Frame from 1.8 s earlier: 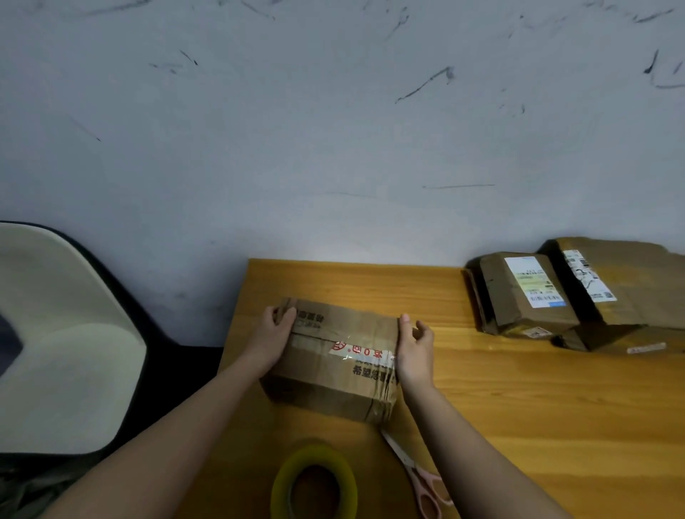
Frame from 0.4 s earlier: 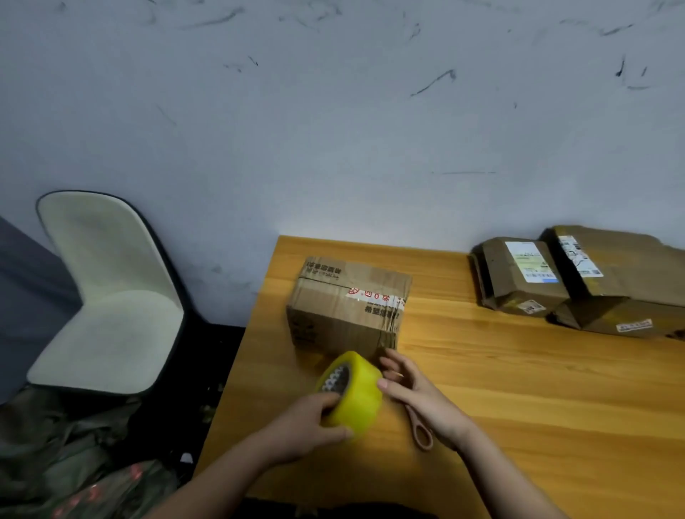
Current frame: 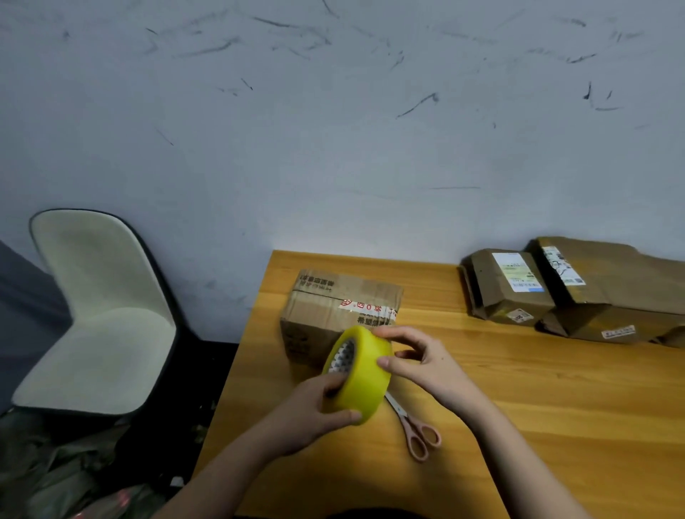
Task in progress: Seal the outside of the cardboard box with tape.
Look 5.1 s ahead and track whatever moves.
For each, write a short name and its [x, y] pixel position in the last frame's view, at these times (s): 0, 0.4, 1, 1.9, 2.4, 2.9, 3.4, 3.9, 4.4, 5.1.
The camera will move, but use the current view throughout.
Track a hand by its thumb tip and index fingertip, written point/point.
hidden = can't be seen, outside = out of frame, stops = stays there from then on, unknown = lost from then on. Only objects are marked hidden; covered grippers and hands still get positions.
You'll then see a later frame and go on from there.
yellow roll of packing tape: [356, 373] [361, 354] [366, 343] [354, 323] [350, 329] [348, 324] [341, 325] [344, 326] [351, 323] [343, 342]
left hand: [362, 407]/[355, 365] [372, 388]/[373, 355] [380, 384]/[371, 354] [374, 362]/[358, 334] [375, 363]/[359, 335] [375, 362]/[359, 332] [375, 342]/[350, 329] [373, 321]/[351, 320] [379, 328]/[350, 320] [362, 325]/[357, 322]
right hand: [378, 358]/[372, 333] [385, 336]/[386, 326] [381, 320]/[388, 302] [387, 300]/[387, 299] [384, 299]/[384, 299] [382, 299]/[382, 297] [380, 302]/[379, 305] [368, 293]/[380, 290] [383, 273]/[395, 263] [380, 236]/[403, 227]

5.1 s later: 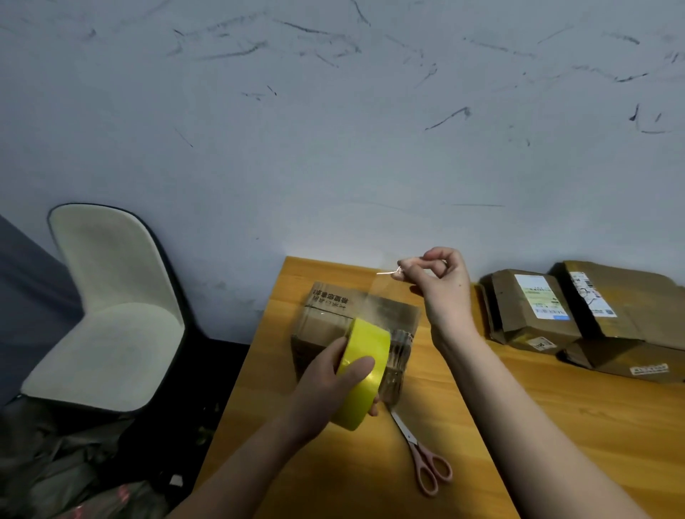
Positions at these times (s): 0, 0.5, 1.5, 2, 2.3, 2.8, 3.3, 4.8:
small cardboard box with red-printed tape: [351, 326] [351, 326] [351, 326] [351, 326] [351, 326] [355, 283] [350, 290] [352, 304]
yellow roll of packing tape: [359, 373] [336, 395] [343, 381] [340, 391] [340, 390] [339, 399] [333, 422] [345, 311]
left hand: [382, 360]/[374, 352] [347, 343]/[364, 381] [353, 338]/[359, 362] [350, 350]/[357, 375] [350, 350]/[357, 371] [351, 360]/[356, 382] [342, 384]/[347, 414] [362, 286]/[350, 296]
right hand: [404, 261]/[430, 253] [382, 250]/[405, 242] [368, 282]/[389, 268] [366, 289]/[379, 285] [370, 279]/[364, 283] [333, 321]/[344, 292] [331, 321]/[343, 285] [374, 302]/[370, 291]

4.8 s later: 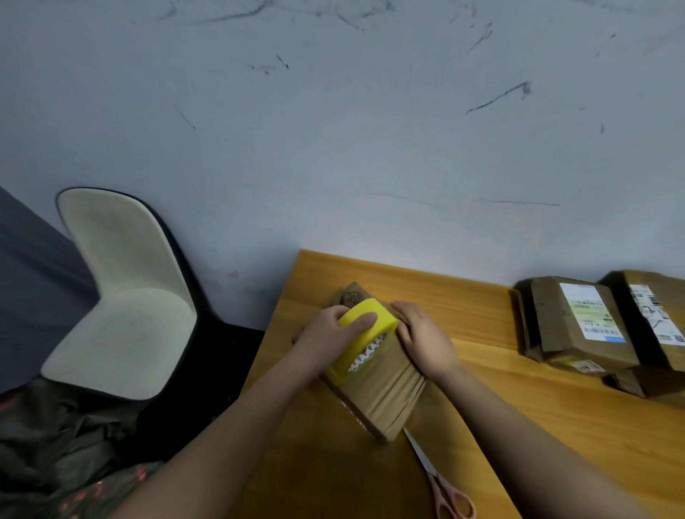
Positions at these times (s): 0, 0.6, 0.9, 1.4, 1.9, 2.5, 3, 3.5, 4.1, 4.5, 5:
yellow roll of packing tape: [360, 339] [349, 357] [316, 407] [311, 416] [310, 419] [304, 431] [305, 420] [350, 336] [384, 322] [330, 351] [310, 378]
left hand: [382, 312]/[367, 320] [367, 318]/[352, 345] [345, 360]/[318, 384] [332, 376]/[307, 386] [328, 378]/[313, 401] [330, 383]/[308, 406] [332, 378]/[323, 397] [371, 317]/[354, 300] [402, 296]/[393, 303] [371, 320]/[336, 317] [344, 350]/[317, 359]
right hand: [394, 317]/[390, 302] [377, 360]/[390, 305] [378, 361]/[378, 315] [353, 314]/[380, 291] [322, 352]/[322, 313] [324, 376]/[351, 322] [331, 362]/[352, 315] [385, 321]/[375, 310] [388, 361]/[400, 322] [393, 355]/[406, 306] [390, 356]/[392, 315]

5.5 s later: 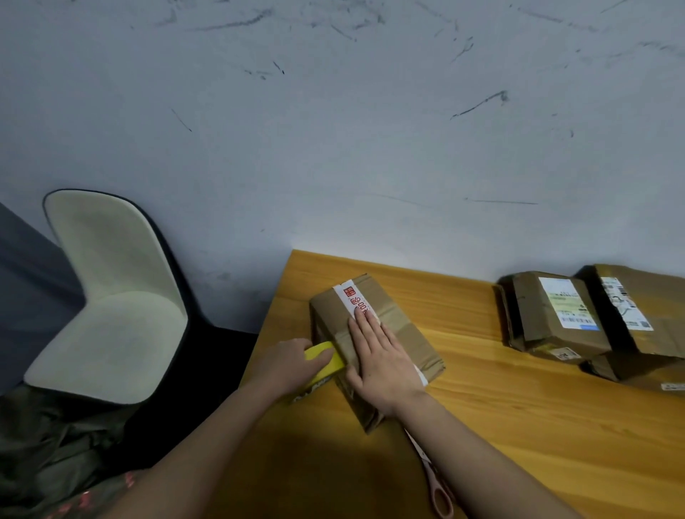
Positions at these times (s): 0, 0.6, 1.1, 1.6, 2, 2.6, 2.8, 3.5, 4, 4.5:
small cardboard box with red-printed tape: [371, 348] [368, 348] [368, 348] [369, 348] [335, 346] [359, 346] [355, 344] [356, 345] [346, 339] [351, 337]
yellow roll of packing tape: [314, 371] [287, 398] [307, 396] [312, 392] [294, 333] [361, 319] [359, 312] [333, 318] [278, 362] [283, 369]
left hand: [333, 344]/[314, 345] [312, 368]/[295, 356] [328, 366]/[314, 369] [333, 361]/[320, 375] [335, 301]/[298, 315] [378, 308]/[367, 307] [371, 294]/[358, 302] [358, 290]/[341, 285] [306, 342]/[285, 347] [304, 343]/[288, 353]
right hand: [345, 360]/[351, 311] [341, 366]/[347, 314] [329, 340]/[352, 316] [333, 347]/[368, 291] [342, 312]/[355, 298] [382, 313]/[387, 305] [380, 314]/[383, 289] [360, 341]/[373, 299] [355, 347]/[368, 304] [309, 378]/[326, 328]

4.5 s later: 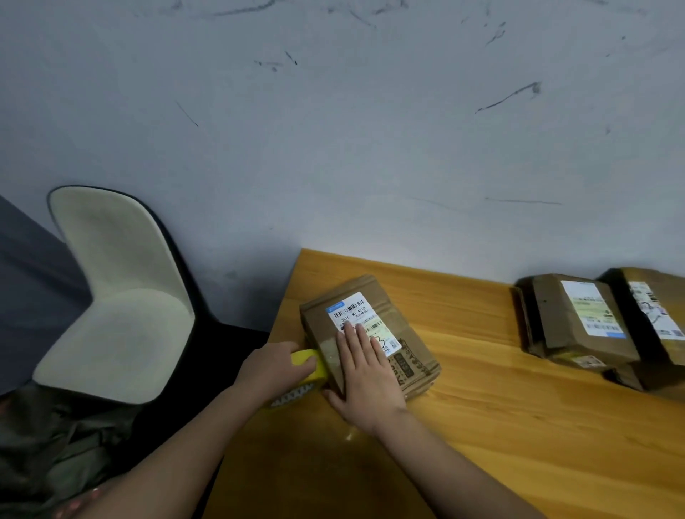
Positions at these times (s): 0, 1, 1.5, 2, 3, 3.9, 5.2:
small cardboard box with red-printed tape: [366, 345] [372, 357] [388, 353] [383, 340] [383, 334] [381, 325] [390, 317]
yellow roll of packing tape: [295, 379] [374, 303] [415, 297] [321, 343] [327, 362] [356, 414] [381, 392]
left hand: [318, 352]/[301, 361] [407, 271]/[370, 282] [436, 263]/[407, 280] [364, 315]/[328, 310] [353, 328]/[324, 341] [367, 373]/[368, 396] [381, 371]/[368, 369]
right hand: [323, 388]/[340, 335] [393, 329]/[387, 305] [417, 321]/[410, 308] [420, 320]/[413, 297] [360, 336]/[375, 299] [372, 339]/[375, 289] [445, 474]/[457, 462]

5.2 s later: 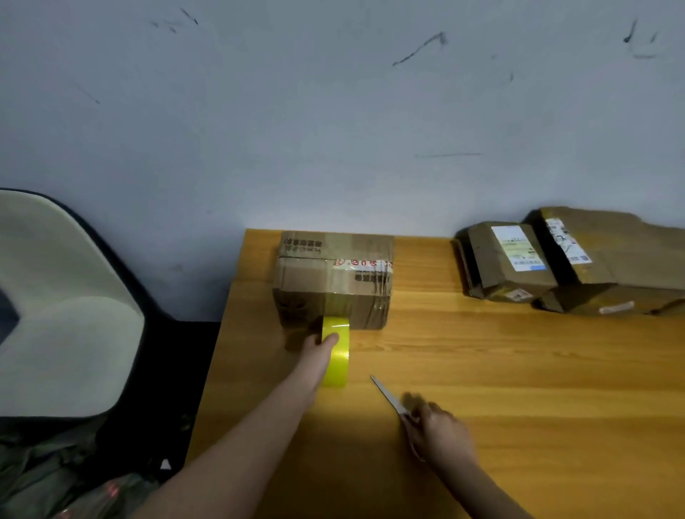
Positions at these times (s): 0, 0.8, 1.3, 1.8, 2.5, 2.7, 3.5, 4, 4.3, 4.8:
yellow roll of packing tape: [335, 351] [334, 352] [335, 354] [336, 355] [307, 396] [312, 403] [315, 414] stops
pink-handled scissors: [405, 415] [413, 354] [378, 332] [372, 324] [385, 349] [384, 392] [384, 412] stops
left hand: [333, 332]/[323, 334] [334, 338]/[322, 338] [335, 343]/[329, 339] [334, 341]/[326, 339] [324, 403]/[313, 391] [327, 427]/[319, 395] [330, 313]/[319, 284] [332, 294]/[319, 259] [320, 316]/[318, 258] [330, 285]/[326, 254]
right hand: [402, 413]/[413, 401] [425, 378]/[435, 372] [384, 351]/[396, 333] [383, 340]/[400, 330] [395, 372]/[409, 358] [393, 404]/[407, 393] [375, 332]/[379, 317] [336, 294]/[340, 261] [337, 308]/[340, 262] [331, 317]/[340, 270]

